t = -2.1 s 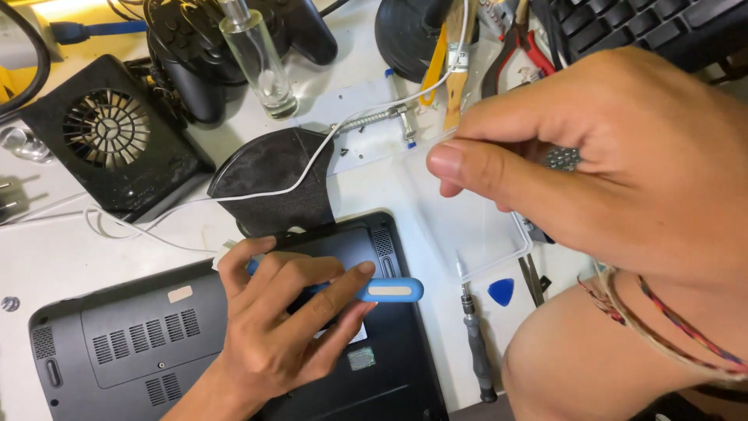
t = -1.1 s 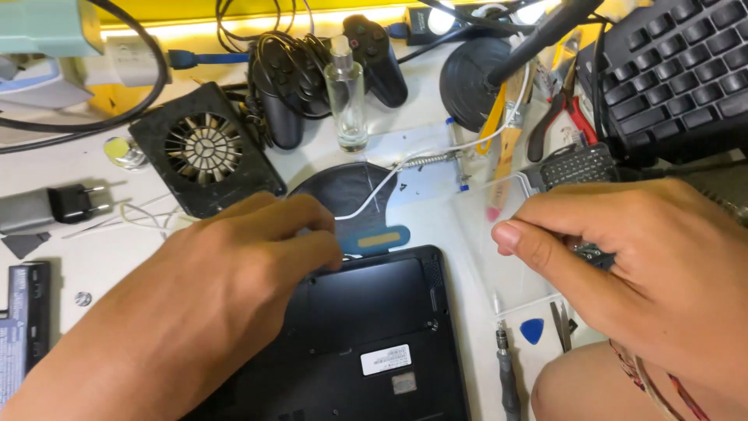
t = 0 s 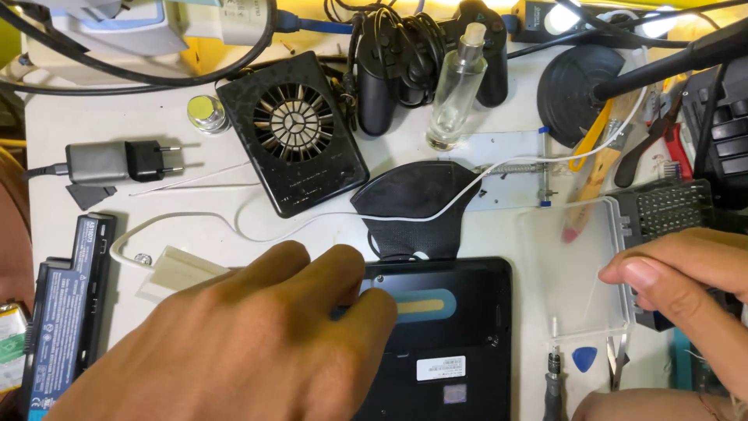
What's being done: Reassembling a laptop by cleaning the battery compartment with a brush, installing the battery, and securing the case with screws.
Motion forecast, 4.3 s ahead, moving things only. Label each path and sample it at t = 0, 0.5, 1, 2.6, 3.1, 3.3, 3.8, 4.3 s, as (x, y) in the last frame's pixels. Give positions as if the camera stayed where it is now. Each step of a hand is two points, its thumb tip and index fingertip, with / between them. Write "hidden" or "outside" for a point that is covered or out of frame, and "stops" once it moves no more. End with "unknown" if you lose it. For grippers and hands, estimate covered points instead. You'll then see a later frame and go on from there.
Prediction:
blue USB LED lamp with white cable: (403, 306) (405, 283) (447, 233) (384, 218) (403, 184) (405, 216) (466, 210) (548, 254)
black face mask: (417, 205) (417, 205) (417, 205) (417, 205) (417, 205) (417, 205) (417, 205) (422, 184)
left hand: (377, 353)/(348, 347) (367, 338)/(358, 357) (372, 286)/(430, 276) (402, 265)/(365, 252) unknown
right hand: (640, 262)/(603, 279) (578, 319)/(591, 344) (619, 279)/(596, 257) (438, 374)/(410, 244) (372, 306)/(366, 294) (416, 269)/(399, 236) (484, 233)/(467, 221) (575, 264)/(550, 244)

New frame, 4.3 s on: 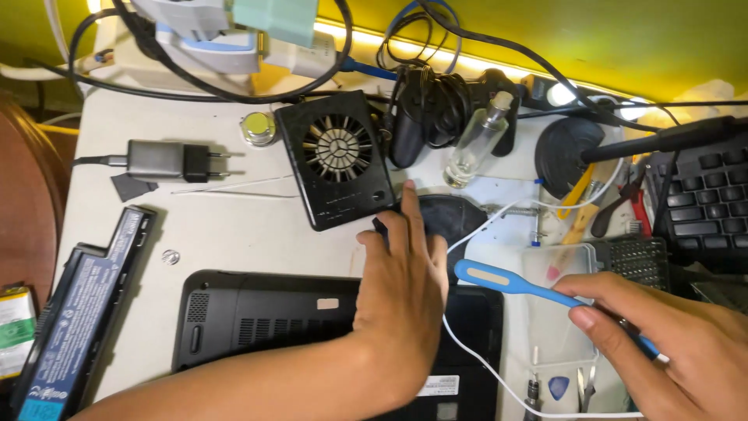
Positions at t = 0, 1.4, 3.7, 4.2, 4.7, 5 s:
blue USB LED lamp with white cable: (555, 297) (615, 300) hidden outside outside outside
black face mask: (444, 222) (408, 187) (410, 209) stops
left hand: (424, 279)/(420, 236) (413, 246)/(426, 259) (407, 318)/(465, 306) outside/(501, 357) outside outside
right hand: (580, 308)/(555, 288) (640, 319)/(601, 300) unknown

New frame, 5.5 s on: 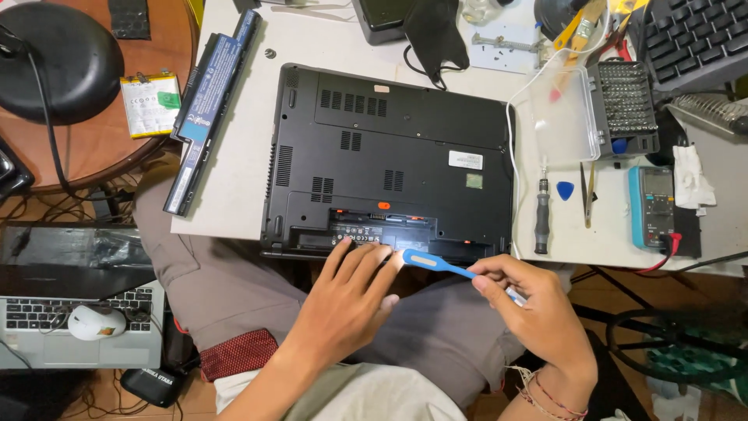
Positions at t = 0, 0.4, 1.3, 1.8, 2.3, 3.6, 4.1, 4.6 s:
blue USB LED lamp with white cable: (460, 271) (489, 267) (470, 243) (402, 152) (408, 155) stops
wooden paintbrush with red tip: (575, 49) (575, 49) (575, 49) (575, 49) (575, 49) (575, 49) (575, 49) (597, 19)
left hand: (390, 290)/(397, 256) (347, 263)/(355, 241) (390, 265)/(378, 259) (400, 270)/(382, 230) (366, 258)/(354, 262) (566, 260)/(554, 259) (568, 133)/(579, 115) (554, 112)/(560, 101)
right hand: (479, 280)/(469, 277) (506, 281)/(497, 275) (486, 265)/(480, 250) (430, 166)/(417, 160) (401, 249)/(397, 257) (584, 256)/(591, 228) (613, 75)/(605, 62) (579, 47)/(593, 38)

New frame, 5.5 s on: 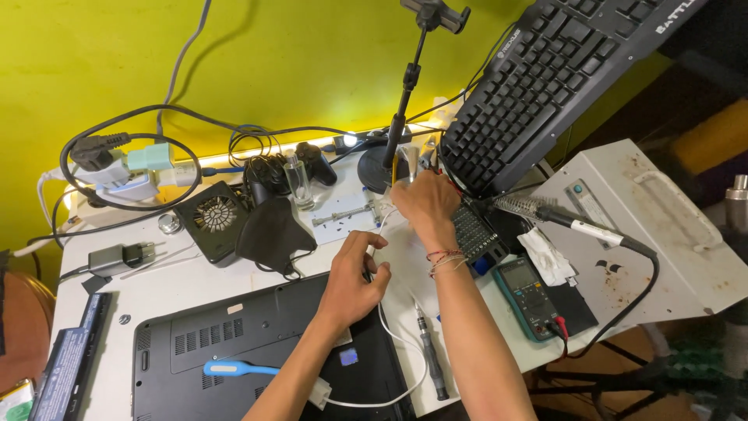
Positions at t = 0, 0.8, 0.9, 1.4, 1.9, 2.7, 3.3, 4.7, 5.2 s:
wooden paintbrush with red tip: (411, 161) (364, 391) outside outside outside outside outside outside outside
left hand: (385, 266)/(385, 250) (285, 367)/(289, 354) outside/(231, 411) outside outside outside outside outside outside
right hand: (403, 187)/(415, 191) (361, 410)/(366, 413) outside outside outside outside outside outside outside

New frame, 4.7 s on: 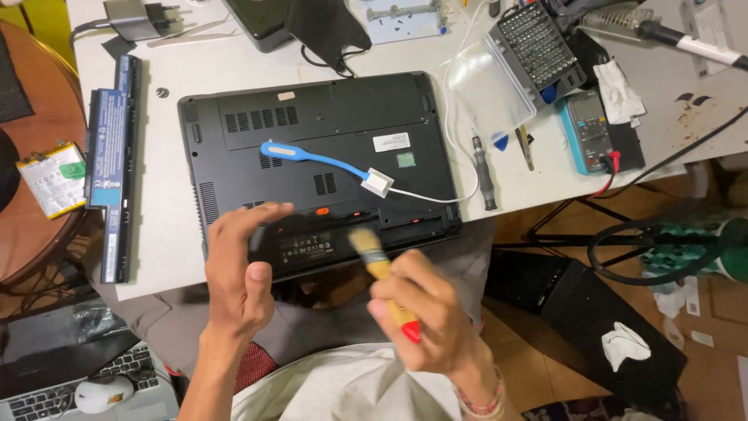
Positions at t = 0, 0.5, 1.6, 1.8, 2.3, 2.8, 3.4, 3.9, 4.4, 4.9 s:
wooden paintbrush with red tip: (383, 278) (350, 268) (229, 288) (246, 299) (287, 273) (353, 284) (371, 268) (447, 265) (470, 272) (476, 266)
left hand: (254, 264)/(276, 212) (124, 272)/(179, 208) (76, 270)/(154, 203) (71, 269)/(152, 202) (178, 272)/(225, 205) (283, 262)/(298, 181) (318, 253)/(340, 183) (386, 233)/(382, 204) (401, 249)/(409, 212) (411, 252)/(422, 215)
right hand: (378, 302)/(383, 306) (339, 300)/(340, 302) (244, 314)/(256, 325) (256, 302)/(270, 317) (297, 270)/(304, 290) (358, 310)/(357, 313) (375, 293)/(372, 293) (456, 286)/(448, 294) (472, 292)/(463, 300) (463, 281)/(462, 291)

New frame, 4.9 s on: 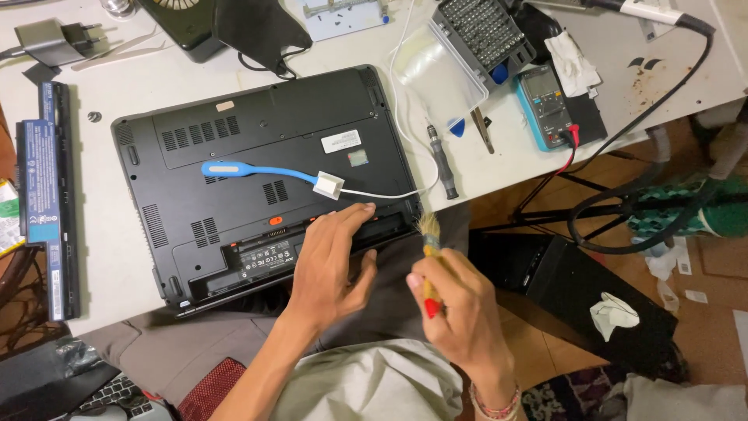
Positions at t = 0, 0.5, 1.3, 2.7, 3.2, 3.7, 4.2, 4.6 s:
wooden paintbrush with red tip: (430, 260) (395, 267) (276, 292) (291, 279) (371, 266) (372, 266) (280, 279) (214, 338)
left hand: (366, 251)/(371, 213) (309, 263)/(316, 218) (158, 324)/(115, 258) (202, 266)/(179, 224) (287, 263)/(275, 214) (338, 275)/(321, 215) (143, 324)/(139, 250) (52, 366)/(100, 256)
right hand: (417, 277)/(419, 286) (373, 269)/(395, 297) (266, 300)/(296, 322) (300, 283)/(303, 308) (370, 281)/(372, 299) (363, 267)/(374, 292) (271, 289)/(300, 310) (221, 339)/(246, 363)

